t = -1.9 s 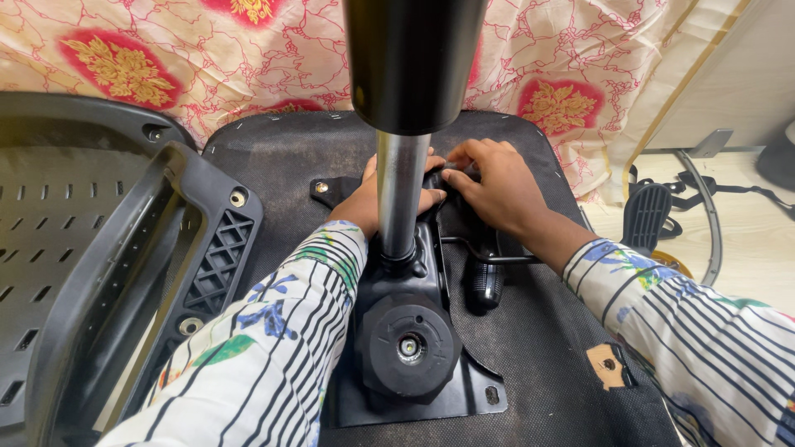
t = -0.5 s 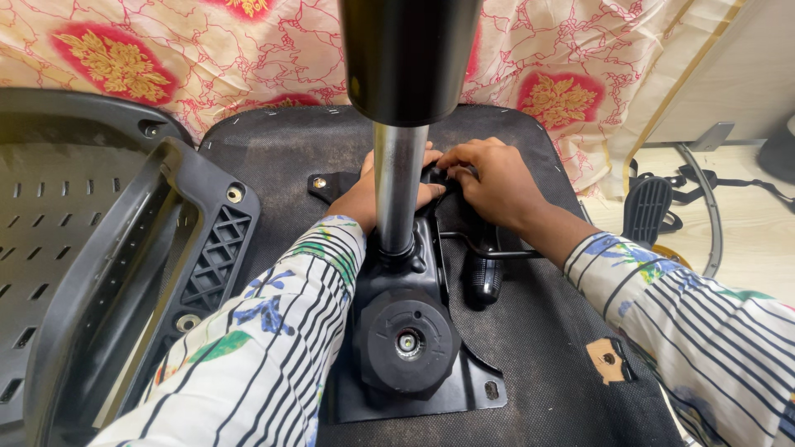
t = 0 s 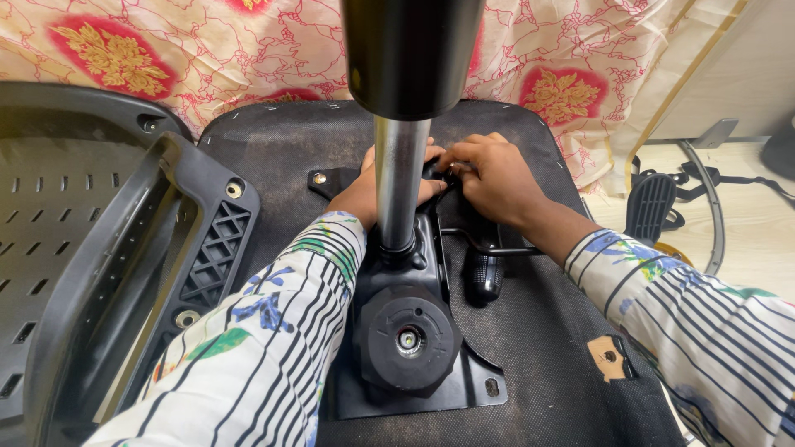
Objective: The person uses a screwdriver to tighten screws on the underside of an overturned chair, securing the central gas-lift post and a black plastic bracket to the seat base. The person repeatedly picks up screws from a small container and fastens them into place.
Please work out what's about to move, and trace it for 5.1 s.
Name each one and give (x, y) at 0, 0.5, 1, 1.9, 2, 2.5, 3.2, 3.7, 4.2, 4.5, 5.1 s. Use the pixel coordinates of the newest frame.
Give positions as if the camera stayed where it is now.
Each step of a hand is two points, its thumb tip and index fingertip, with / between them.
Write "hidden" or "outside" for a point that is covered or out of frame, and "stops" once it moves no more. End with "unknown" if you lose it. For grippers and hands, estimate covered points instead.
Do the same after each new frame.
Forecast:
right hand: (453, 169)/(442, 165) (454, 165)/(445, 157) (452, 165)/(452, 158) (447, 165)/(460, 161) (450, 165)/(460, 162) (449, 168)/(459, 162) (452, 168)/(455, 160) (455, 166)/(459, 160) (453, 168)/(455, 158) stops

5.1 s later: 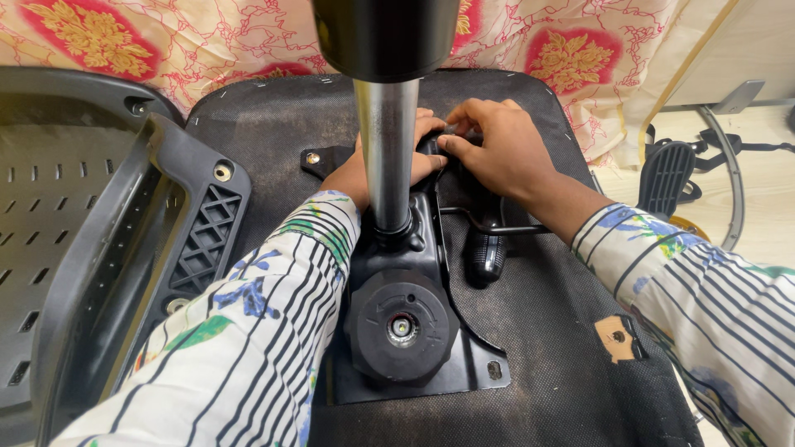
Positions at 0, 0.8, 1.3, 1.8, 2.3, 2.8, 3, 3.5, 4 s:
right hand: (446, 143)/(454, 128) (456, 139)/(449, 130) (455, 141)/(445, 134) (456, 139)/(444, 131) (456, 137)/(448, 129) (449, 144)/(445, 133) (448, 140)/(439, 129) stops

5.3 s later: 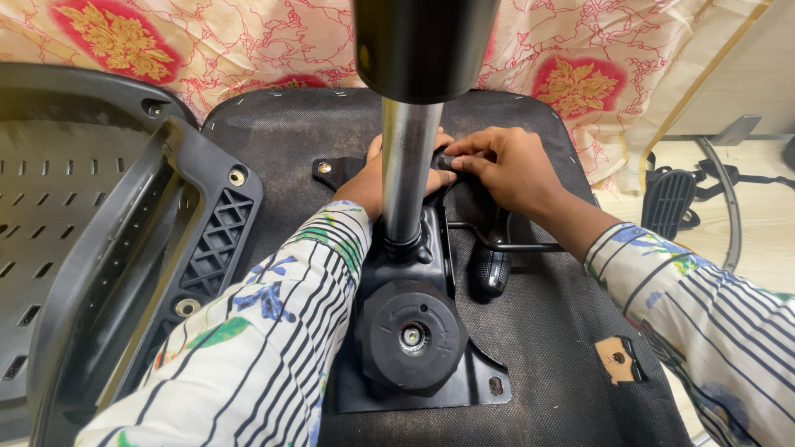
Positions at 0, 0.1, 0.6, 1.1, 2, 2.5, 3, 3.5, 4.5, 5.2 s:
right hand: (458, 164)/(453, 151) (464, 161)/(454, 152) (457, 157)/(459, 141) (455, 157)/(458, 135) (457, 157)/(452, 145) (461, 159)/(458, 149) (459, 156)/(460, 148) (459, 160)/(458, 148) (464, 158)/(453, 150) (457, 157)/(455, 140)

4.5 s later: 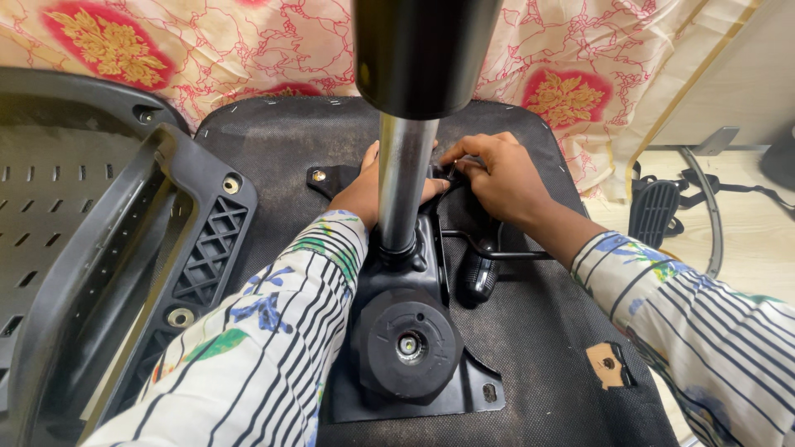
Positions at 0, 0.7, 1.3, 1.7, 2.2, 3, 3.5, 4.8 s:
small metal screw: (450, 166) (444, 159) (447, 161) (445, 163) (451, 159) (440, 158) (450, 160) (463, 151)
right hand: (457, 166)/(446, 158) (450, 165)/(448, 147) (456, 166)/(451, 155) (455, 166)/(456, 157) (456, 164)/(455, 156) (445, 166)/(449, 149) (450, 167)/(460, 157) (470, 143)/(480, 132)

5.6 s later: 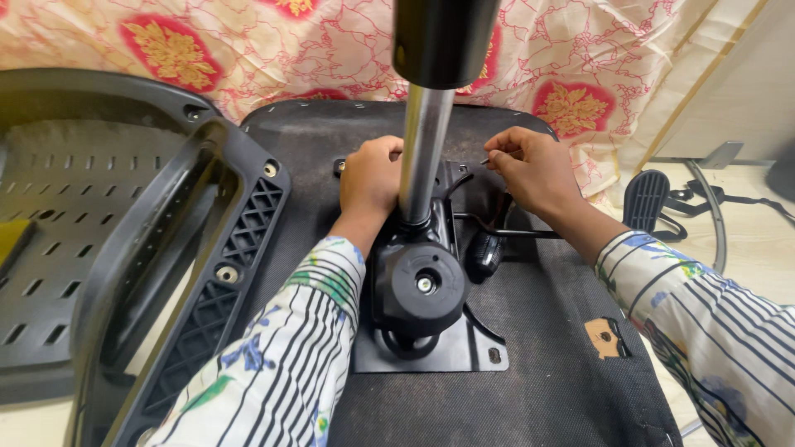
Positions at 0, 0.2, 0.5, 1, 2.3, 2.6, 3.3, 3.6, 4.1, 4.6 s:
small metal screw: (486, 161) (482, 163) (485, 181) (531, 222) (685, 179) (749, 161) (756, 189) (705, 218) (690, 234) (703, 241)
left hand: (413, 152)/(407, 154) (400, 164)/(398, 166) (385, 187)/(387, 178) (330, 246)/(337, 218) (685, 205)/(678, 168) (734, 183)/(730, 160) (749, 192)/(743, 184) (699, 227)/(702, 214) (690, 240)/(689, 231) (713, 251)/(708, 241)
right hand: (494, 154)/(492, 152) (490, 159)/(488, 152) (494, 179)/(490, 168) (547, 223)/(536, 211) (693, 186)/(689, 172) (735, 167)/(727, 153) (779, 195)/(752, 186) (726, 219)/(708, 213) (706, 241)/(688, 231) (719, 241)/(696, 233)

